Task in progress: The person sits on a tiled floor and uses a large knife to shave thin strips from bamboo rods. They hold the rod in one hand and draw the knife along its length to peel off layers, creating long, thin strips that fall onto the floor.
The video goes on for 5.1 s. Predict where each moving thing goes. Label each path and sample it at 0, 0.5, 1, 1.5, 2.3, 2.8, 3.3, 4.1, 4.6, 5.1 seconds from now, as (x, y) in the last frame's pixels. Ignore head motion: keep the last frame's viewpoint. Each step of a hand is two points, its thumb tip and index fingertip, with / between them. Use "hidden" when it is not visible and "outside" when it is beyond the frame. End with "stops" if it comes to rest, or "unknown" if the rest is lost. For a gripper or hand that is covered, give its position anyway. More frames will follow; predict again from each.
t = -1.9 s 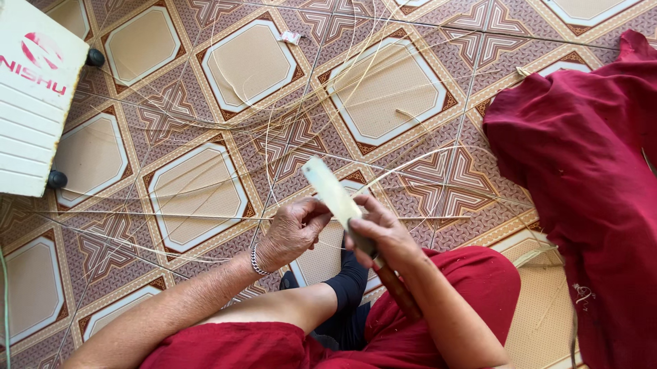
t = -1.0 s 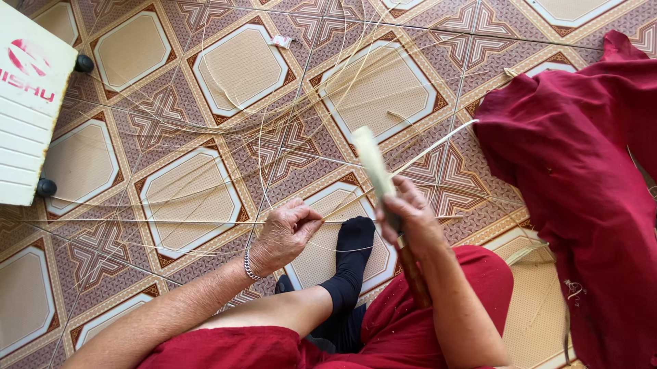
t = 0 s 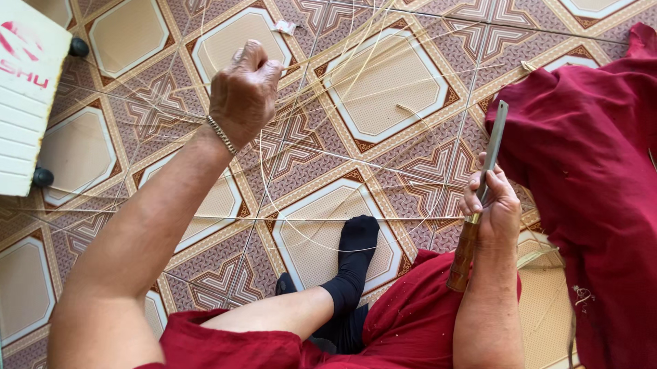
large knife with wooden handle: (480, 195) (492, 185) (490, 184) (367, 221) (366, 218) (392, 203) (365, 212) (353, 224) (381, 208) (426, 196)
thin bamboo strip: (251, 218) (251, 218) (398, 209) (294, 233) (305, 242) (301, 244) (321, 242) (316, 241) (315, 248) (317, 253)
left hand: (277, 67)/(275, 71) (316, 150)/(318, 146) (395, 214)/(394, 214) (319, 193)/(319, 191) (319, 213)/(316, 211) (310, 214)/(308, 214) (327, 219)/(327, 208) (325, 216)/(333, 208) (321, 220)/(326, 216) (312, 224)/(319, 222)
right hand: (494, 172)/(484, 156) (510, 165)/(501, 148) (506, 165)/(496, 148) (370, 210)/(359, 178) (368, 203)/(365, 189) (396, 188)/(395, 169) (367, 198)/(367, 177) (353, 211)/(353, 198) (384, 195)/(387, 183) (431, 180)/(437, 169)

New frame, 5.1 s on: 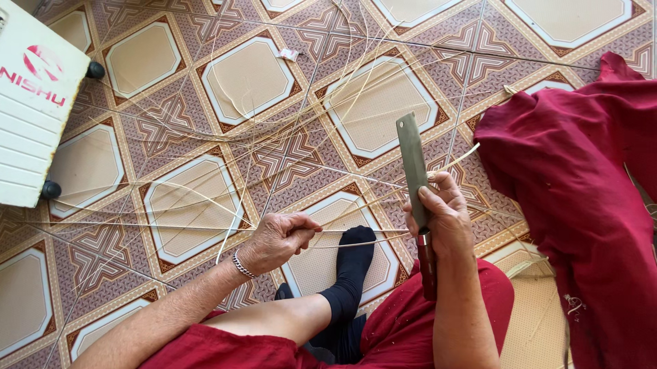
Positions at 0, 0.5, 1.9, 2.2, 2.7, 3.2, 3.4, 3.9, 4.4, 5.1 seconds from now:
large knife with wooden handle: (419, 203) (357, 225) (348, 228) (434, 195) (339, 237) (350, 227) (365, 218) (399, 203) (428, 196) (499, 194)
thin bamboo strip: (321, 225) (326, 221) (321, 214) (315, 222) (316, 218) (322, 219) (321, 220) (316, 225) (314, 222) (279, 204)
left hand: (313, 233)/(319, 232) (324, 228)/(324, 229) (316, 217)/(320, 217) (309, 224)/(313, 225) (317, 218)/(319, 214) (319, 224)/(317, 224) (319, 225)/(316, 226) (313, 228)/(311, 229) (310, 227)/(307, 228) (273, 208)/(272, 208)
right hand: (423, 188)/(428, 179) (357, 211)/(360, 202) (347, 214)/(342, 198) (438, 171)/(438, 160) (337, 222)/(331, 210) (351, 212)/(350, 204) (365, 203)/(363, 197) (400, 187)/(401, 178) (433, 175)/(433, 169) (514, 175)/(515, 167)

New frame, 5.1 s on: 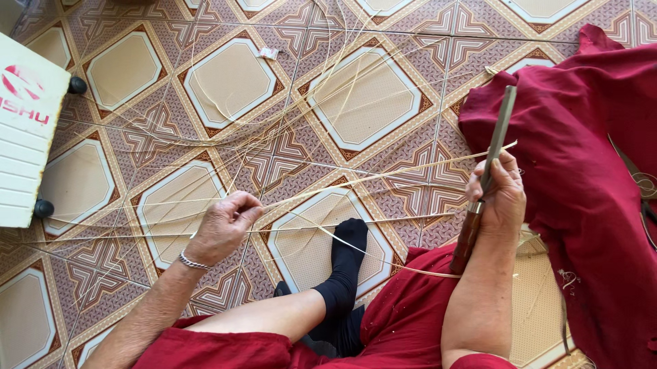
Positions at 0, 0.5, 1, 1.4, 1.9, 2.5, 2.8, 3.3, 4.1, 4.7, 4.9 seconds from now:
large knife with wooden handle: (485, 180) (467, 179) (447, 179) (337, 216) (360, 216) (339, 227) (351, 219) (381, 200) (424, 185) (358, 213) (371, 205)
thin bamboo strip: (267, 207) (193, 156) (178, 139) (287, 193) (310, 205) (313, 211) (320, 214) (312, 219) (306, 220) (318, 218) (316, 220)
left hand: (261, 211)/(260, 212) (196, 161)/(189, 163) (145, 149)/(140, 147) (284, 193)/(285, 196) (311, 211)/(307, 199) (318, 219)/(324, 208) (318, 221)/(318, 217) (308, 226)/(309, 223) (299, 231)/(305, 218) (315, 228)/(314, 223) (313, 229)/(312, 224)
right hand: (498, 161)/(498, 153) (477, 156)/(474, 150) (451, 160)/(445, 148) (339, 203)/(326, 178) (360, 200)/(352, 191) (337, 214)/(331, 205) (350, 201)/(348, 197) (384, 183)/(385, 178) (428, 171)/(431, 164) (358, 201)/(364, 193) (374, 193)/(374, 185)

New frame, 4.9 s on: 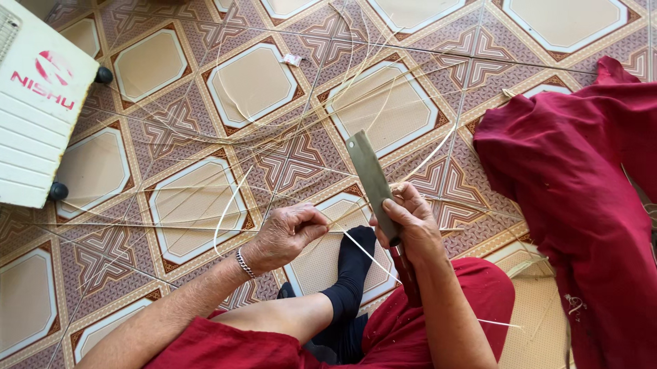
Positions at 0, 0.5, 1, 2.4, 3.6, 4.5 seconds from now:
large knife with wooden handle: (384, 213) (424, 202) (415, 199) (441, 195) (345, 234) (409, 209)
left hand: (326, 232)/(325, 227) (318, 232)/(316, 230) (330, 236)/(335, 227) (310, 227)/(315, 225) (325, 221)/(329, 216) (319, 230)/(325, 233)
right hand: (388, 202)/(388, 194) (429, 189)/(434, 179) (422, 186)/(425, 179) (451, 181)/(449, 175) (348, 222)/(343, 207) (415, 191)/(415, 180)

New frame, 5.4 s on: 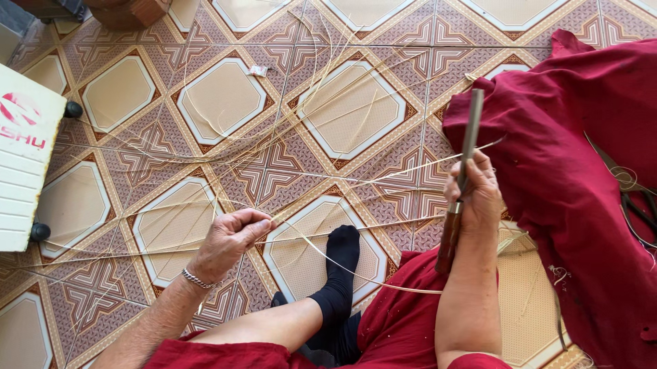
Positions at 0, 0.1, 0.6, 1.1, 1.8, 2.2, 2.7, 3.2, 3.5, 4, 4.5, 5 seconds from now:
large knife with wooden handle: (461, 181) (477, 180) (476, 178) (350, 218) (396, 204) (321, 241) (323, 240) (333, 232) (346, 224) (316, 249) (342, 225) (336, 230)
thin bamboo strip: (274, 218) (266, 215) (265, 209) (302, 218) (277, 211) (309, 215) (303, 231) (301, 236) (299, 237) (305, 228) stops
left hand: (265, 224)/(273, 225) (260, 222)/(267, 222) (261, 216)/(269, 213) (297, 228)/(300, 226) (275, 214)/(272, 210) (295, 230)/(300, 234) (288, 243)/(293, 246) (278, 254)/(282, 260) (273, 260)/(274, 266) (292, 243)/(295, 243) (282, 249)/(283, 253) (288, 250)/(288, 245)
right hand: (472, 160)/(470, 151) (490, 159)/(488, 150) (490, 153)/(478, 143) (347, 202)/(341, 186) (394, 186)/(384, 168) (316, 226)/(308, 215) (317, 226)/(316, 222) (330, 217)/(329, 215) (342, 205)/(345, 205) (308, 232)/(308, 231) (339, 206)/(339, 205) (331, 210)/(334, 209)

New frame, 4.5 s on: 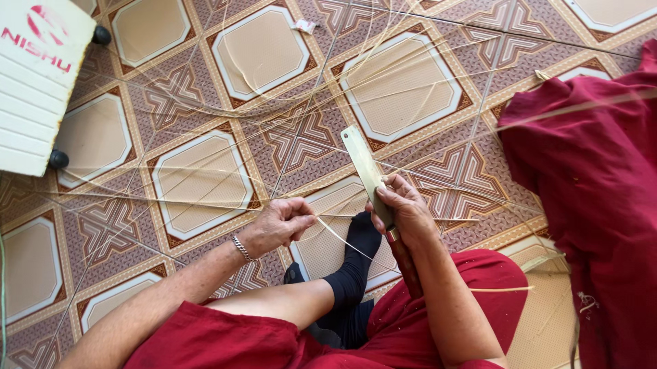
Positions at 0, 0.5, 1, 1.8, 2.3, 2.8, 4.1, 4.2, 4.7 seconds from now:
large knife with wooden handle: (381, 207) (373, 211) (378, 210) (380, 208) (403, 198) (465, 184) (435, 186) (466, 182) (413, 199)
thin bamboo strip: (344, 201) (343, 200) (347, 199) (346, 201) (352, 201) (371, 191) (373, 176) (390, 164) (364, 185)
left hand: (313, 220)/(313, 223) (319, 221)/(319, 216) (323, 216)/(323, 218) (318, 220)/(319, 223) (314, 221)/(315, 225) (305, 217)/(306, 221) (321, 217)/(319, 208) (311, 214)/(306, 207) (323, 211)/(321, 218)
right hand: (382, 187)/(381, 185) (373, 190)/(375, 188) (378, 187)/(378, 186) (381, 191)/(381, 189) (406, 181)/(406, 179) (476, 163)/(476, 159) (439, 160)/(436, 152) (476, 158)/(474, 149) (411, 173)/(401, 158)

